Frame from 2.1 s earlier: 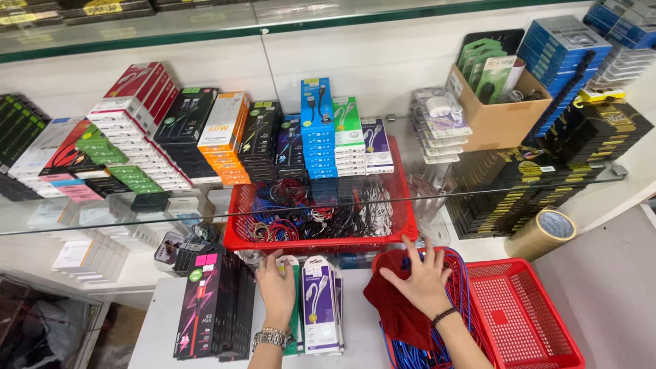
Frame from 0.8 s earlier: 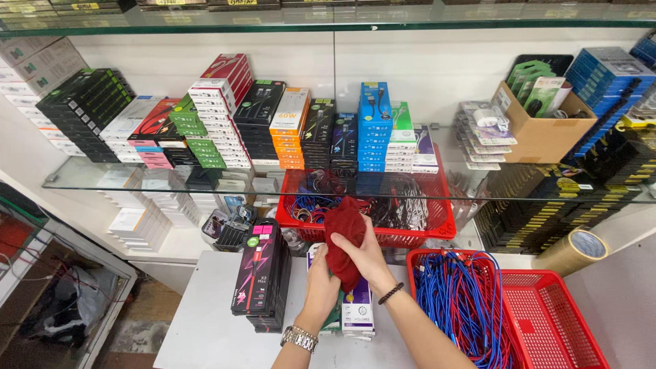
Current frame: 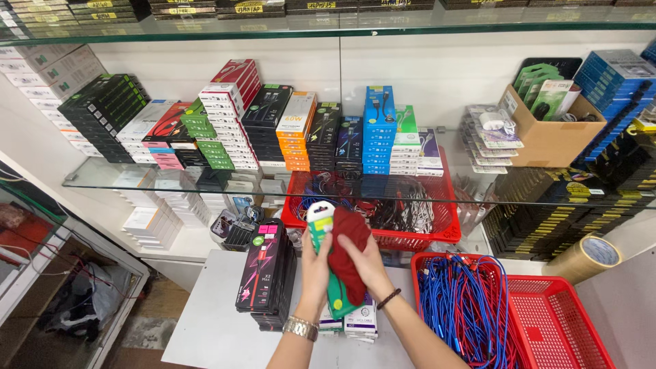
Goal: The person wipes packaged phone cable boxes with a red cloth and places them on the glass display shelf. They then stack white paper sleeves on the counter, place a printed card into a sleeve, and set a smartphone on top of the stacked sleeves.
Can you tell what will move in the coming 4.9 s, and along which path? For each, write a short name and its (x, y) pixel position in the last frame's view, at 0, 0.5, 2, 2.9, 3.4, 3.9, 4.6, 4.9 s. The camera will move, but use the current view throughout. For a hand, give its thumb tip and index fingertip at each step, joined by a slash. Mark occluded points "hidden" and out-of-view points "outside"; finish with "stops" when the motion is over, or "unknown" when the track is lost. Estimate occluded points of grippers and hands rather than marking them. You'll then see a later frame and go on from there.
red cloth: (350, 251) (344, 258) (424, 291) (401, 239) (384, 242) (384, 265) (393, 296) (436, 308)
green cable box: (331, 261) (316, 235) (432, 147) stops
purple and white cable box: hidden (332, 305) (319, 290) (363, 285) (363, 265) (341, 256) (357, 246) (403, 238)
left hand: (328, 235)/(320, 221) (304, 220)/(306, 211) (326, 281)/(302, 278) (365, 267)/(365, 257) (367, 254)/(361, 242) (322, 228)/(324, 217) (328, 221)/(343, 215) (372, 204)/(386, 202)
right hand: (340, 241)/(348, 223) (343, 268)/(351, 242) (416, 292)/(434, 256) (392, 224)/(402, 212) (386, 229)/(390, 214) (379, 264)/(387, 243) (393, 296)/(398, 262) (439, 286)/(446, 253)

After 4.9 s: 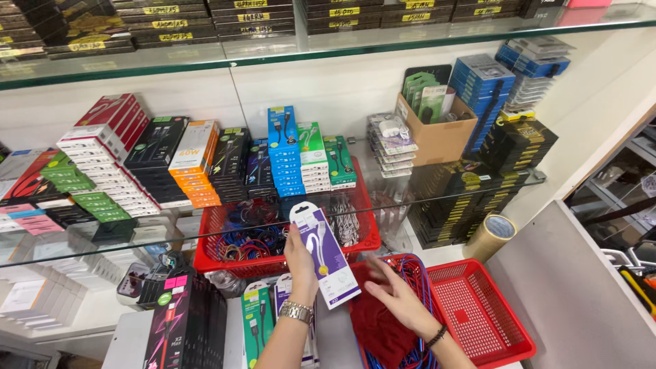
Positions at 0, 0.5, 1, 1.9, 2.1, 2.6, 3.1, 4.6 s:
red cloth: (379, 320) (379, 320) (379, 320) (377, 291) (316, 306) (297, 279) (298, 279) (378, 304)
purple and white cable box: (323, 254) (355, 161) (335, 153) (330, 150) stops
green cable box: (257, 324) (257, 324) (257, 324) (257, 326) (250, 314) (256, 317) (251, 301) (348, 153)
left hand: (292, 224)/(308, 218) (327, 232)/(313, 215) (326, 235)/(315, 217) (266, 317)/(243, 319) (257, 298)/(249, 296) (271, 301)/(272, 290) (276, 290)/(272, 274) (297, 236)/(301, 228)
right hand: (368, 291)/(370, 257) (363, 188)/(370, 169) (343, 189)/(355, 165) (369, 287)/(375, 263) (307, 315)/(313, 279) (280, 247)/(284, 239) (293, 247)/(287, 245) (356, 178)/(364, 161)

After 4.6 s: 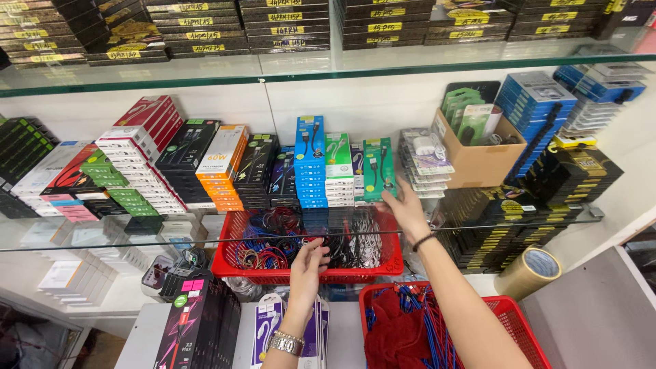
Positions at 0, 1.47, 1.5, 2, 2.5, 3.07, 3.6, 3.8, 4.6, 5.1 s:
red cloth: (396, 333) (319, 276) (324, 272) (331, 286) (341, 349) (331, 320) (390, 358) (398, 357) stops
purple and white cable box: (268, 330) (317, 333) (318, 328) (310, 304) (296, 281) (305, 284) (336, 270) (363, 265) (371, 159) (371, 159)
left hand: (317, 250)/(322, 241) (305, 292)/(310, 282) (311, 293)/(309, 283) (319, 307)/(317, 292) (285, 253)/(290, 244) (300, 269)/(312, 261) (313, 237)/(331, 240) (339, 230)/(355, 230) (350, 234)/(345, 230) (394, 278)/(401, 277)
right hand: (384, 195)/(395, 177) (315, 297)/(323, 269) (320, 286)/(329, 261) (326, 271)/(331, 247) (333, 316)/(335, 303) (323, 330)/(333, 297) (388, 331)/(400, 297) (378, 302)/(380, 266) (378, 205)/(389, 185) (420, 273)/(412, 260)

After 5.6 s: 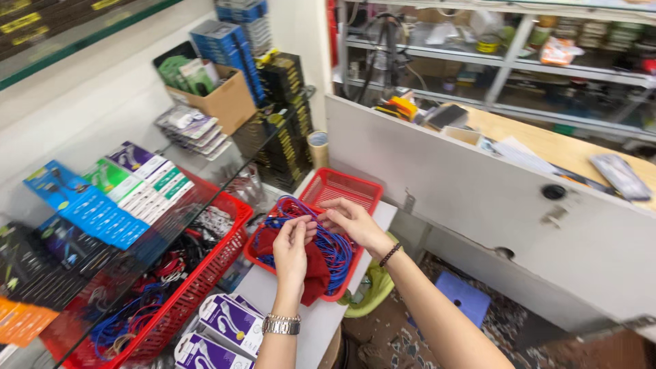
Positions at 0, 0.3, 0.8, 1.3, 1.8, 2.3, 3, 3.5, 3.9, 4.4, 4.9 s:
left hand: (301, 222)/(310, 218) (370, 237)/(380, 235) (605, 316)/(616, 323) outside unknown
right hand: (330, 211)/(321, 206) (403, 235)/(392, 226) (651, 343)/(628, 319) outside unknown

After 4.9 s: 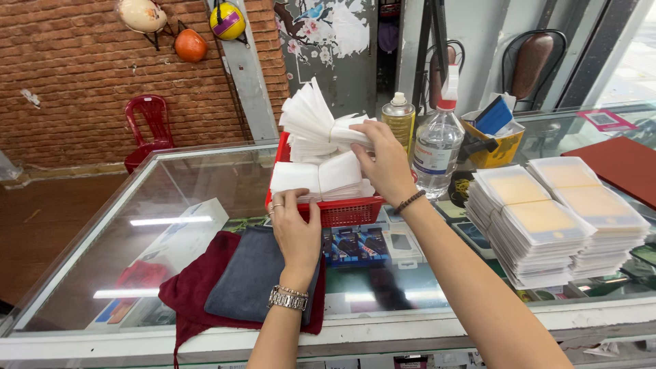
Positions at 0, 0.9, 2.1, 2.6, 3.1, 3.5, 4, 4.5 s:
bundle of white paper sleeves: (323, 123) (249, 154) (276, 243) (284, 236) (230, 231) (296, 247) (281, 253) (281, 253)
bundle of white paper sleeves: (320, 180) (274, 200) (280, 308) (290, 297) (237, 292) (303, 302) (276, 302) (276, 302)
stack of white printed cards: hidden hidden (329, 188) (329, 188) (329, 188) (329, 188) (312, 188) (312, 189)
left hand: (313, 201)/(304, 194) (225, 183)/(204, 165) (249, 220)/(245, 216) (264, 221)/(255, 219) (239, 238)/(214, 220) (299, 254)/(262, 248) (331, 215)/(316, 189) (333, 223)/(319, 193)
right hand: (355, 148)/(355, 129) (298, 198)/(298, 167) (286, 258)/(298, 249) (319, 236)/(317, 238) (256, 238)/(259, 237) (304, 253)/(319, 232) (329, 180)/(347, 168) (333, 189)/(350, 164)

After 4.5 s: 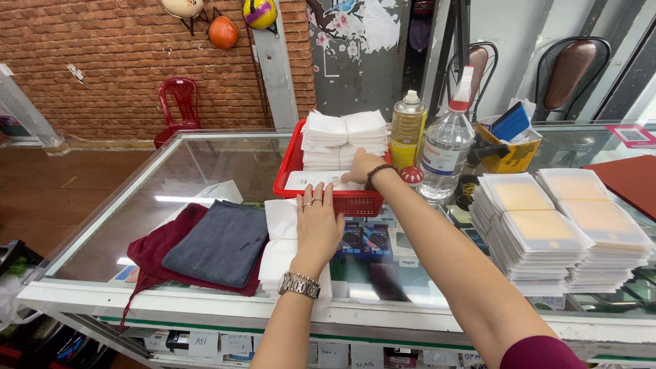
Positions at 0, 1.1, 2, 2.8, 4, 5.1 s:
bundle of white paper sleeves: (284, 236) (284, 236) (284, 236) (371, 237) (404, 234) (295, 199)
stack of white printed cards: (323, 180) (393, 194) (381, 250) hidden (447, 269) (447, 269)
left hand: (339, 215)/(328, 184) (329, 172)/(321, 148) (346, 236)/(336, 241) (370, 258)/(364, 230) (391, 269)/(391, 218) (314, 237)/(286, 188)
right hand: (344, 183)/(364, 159) (422, 192)/(409, 188) (383, 239)/(410, 213) (380, 249)/(385, 241) (432, 209)/(420, 222) (335, 275)/(331, 244)

